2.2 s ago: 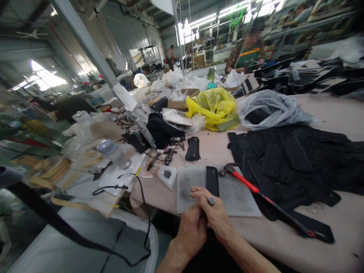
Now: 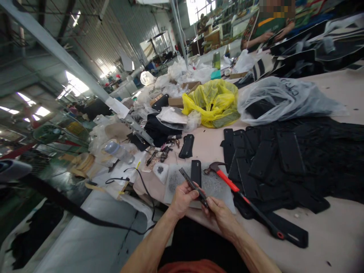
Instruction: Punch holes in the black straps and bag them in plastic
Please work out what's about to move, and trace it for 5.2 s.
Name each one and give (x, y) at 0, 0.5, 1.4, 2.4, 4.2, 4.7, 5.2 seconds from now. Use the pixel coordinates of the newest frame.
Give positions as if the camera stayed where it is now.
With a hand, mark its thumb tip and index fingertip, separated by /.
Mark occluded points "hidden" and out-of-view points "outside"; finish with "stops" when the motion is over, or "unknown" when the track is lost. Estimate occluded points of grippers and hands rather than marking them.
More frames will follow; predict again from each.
metal hole punch: (193, 187) (178, 181) (185, 173) (188, 176) (197, 178) (196, 180) (197, 176)
red and black claw hammer: (240, 193) (240, 193) (240, 193) (240, 193) hidden hidden (257, 191)
left hand: (200, 192)/(198, 187) (184, 182)/(184, 181) (190, 179)/(191, 176) (192, 181)/(196, 179) (195, 183)/(198, 181) stops
right hand: (207, 197)/(204, 209) (202, 200)/(200, 202) (199, 188)/(198, 178) (201, 188)/(199, 178) unknown

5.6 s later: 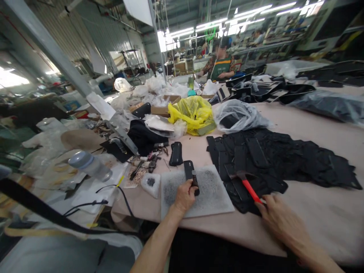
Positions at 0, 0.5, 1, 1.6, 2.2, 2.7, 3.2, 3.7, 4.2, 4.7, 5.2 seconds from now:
metal hole punch: (195, 183) (185, 174) (181, 176) (186, 177) (186, 178) (186, 183) (189, 187) (191, 188) (197, 187) stops
left hand: (194, 188)/(197, 185) (190, 182)/(192, 180) (185, 183)/(188, 182) (188, 186)/(189, 186) (188, 187)/(189, 186) (191, 189)/(195, 187) (195, 191)/(198, 188) (196, 192)/(199, 189) stops
right hand: (255, 197)/(257, 199) (199, 191)/(196, 184) (200, 191)/(196, 187) (199, 193)/(198, 195) (205, 188)/(204, 185) (204, 201)/(199, 198) (206, 202)/(201, 199) (206, 202)/(201, 199) (206, 202)/(201, 199) (207, 203)/(201, 199) (222, 197)/(219, 193)

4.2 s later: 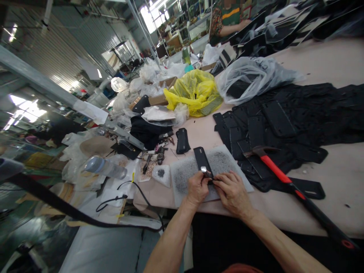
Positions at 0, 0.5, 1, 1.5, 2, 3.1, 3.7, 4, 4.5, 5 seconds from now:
metal hole punch: (205, 172) (205, 174) (206, 172) (209, 173) (209, 173) (209, 173) (209, 172) (204, 169) (192, 166) (193, 167)
red and black claw hammer: (290, 183) (290, 183) (290, 183) (283, 181) (276, 175) (253, 177) (273, 168) (272, 172) (282, 180) (282, 180)
left hand: (206, 178)/(210, 174) (206, 178)/(210, 175) (206, 178)/(210, 175) (207, 178)/(210, 175) (207, 178)/(210, 176) (207, 179)/(210, 177) (207, 178)/(209, 176) (205, 177)/(208, 174) (199, 171)/(200, 170) (200, 172)/(201, 172)
right hand: (217, 186)/(212, 184) (218, 188)/(211, 184) (233, 179)/(230, 175) (270, 178)/(279, 183) (261, 176)/(270, 182) (249, 192)/(251, 190) (263, 173)/(266, 180) (257, 171)/(257, 165) (218, 182)/(214, 180) (213, 178)/(213, 176)

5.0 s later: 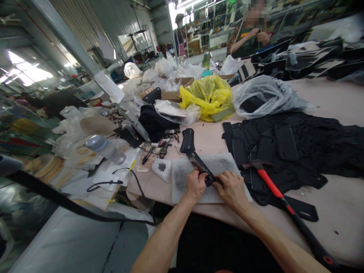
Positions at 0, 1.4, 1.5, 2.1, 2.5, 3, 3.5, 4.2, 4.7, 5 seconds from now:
metal hole punch: (198, 167) (206, 168) (208, 169) (210, 170) (211, 171) (211, 171) (202, 168) (187, 168) (181, 183) (177, 191)
red and black claw hammer: (281, 197) (281, 197) (281, 197) (277, 192) (258, 179) (257, 181) (256, 183) stops
left hand: (204, 173)/(205, 173) (206, 174)/(209, 173) (206, 175)/(209, 173) (208, 176)/(211, 173) (208, 176)/(211, 174) (208, 176)/(211, 175) (204, 174)/(208, 172) (196, 170)/(199, 170) (185, 181)/(189, 183) (182, 189)/(189, 190)
right hand: (215, 181)/(215, 179) (215, 181)/(215, 180) (222, 181)/(222, 178) (270, 187)/(275, 194) (263, 188)/(262, 187) unknown

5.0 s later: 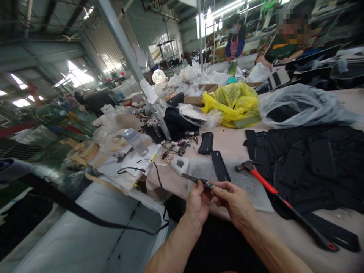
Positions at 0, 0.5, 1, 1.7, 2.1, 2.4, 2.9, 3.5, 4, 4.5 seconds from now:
metal hole punch: (197, 181) (186, 186) (179, 185) (199, 167) (200, 168) (199, 167) (199, 167) (198, 166) (196, 165) (189, 163)
black strap piece: (221, 168) (221, 168) (221, 168) (218, 165) (305, 150) hidden hidden hidden hidden hidden
black strap piece: (206, 143) (206, 143) (206, 143) (206, 143) (206, 143) (206, 143) (206, 143) (211, 142) (215, 153) (205, 171)
left hand: (202, 180)/(208, 184) (194, 191)/(198, 191) (188, 189)/(192, 188) (203, 171)/(205, 171) (203, 173)/(206, 171) (203, 172)/(205, 171) (202, 172)/(205, 170) (202, 171)/(204, 171) (201, 170)/(202, 170) (196, 168)/(197, 168)
right hand: (213, 188)/(213, 187) (209, 212)/(210, 204) (198, 222)/(192, 213) (222, 175)/(225, 170) (295, 159)/(308, 158) (241, 151)/(246, 150) (204, 146)/(212, 143) (217, 145)/(217, 146) (223, 159)/(221, 156) (209, 178)/(209, 173)

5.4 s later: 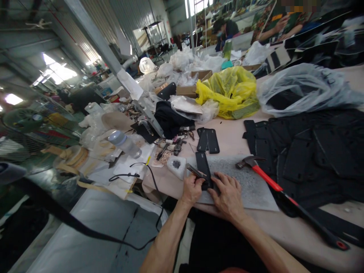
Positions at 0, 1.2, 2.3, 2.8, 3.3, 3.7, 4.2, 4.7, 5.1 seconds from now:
metal hole punch: (196, 172) (205, 176) (210, 178) (210, 177) (208, 176) (207, 175) (191, 168) (184, 171) (187, 167)
red and black claw hammer: (282, 191) (279, 186) hidden hidden hidden (263, 191) stops
black strap piece: (203, 169) (203, 169) (203, 169) (203, 169) (203, 169) (203, 169) (204, 171) (201, 172) (203, 184)
left hand: (202, 179)/(205, 176) (206, 183)/(210, 181) (207, 184)/(209, 183) (207, 184)/(210, 183) (207, 184)/(210, 183) (207, 184)/(210, 182) (197, 174)/(199, 174) (192, 174)/(195, 174) (193, 173)/(195, 174)
right hand: (212, 188)/(211, 179) (264, 190)/(264, 182) unknown

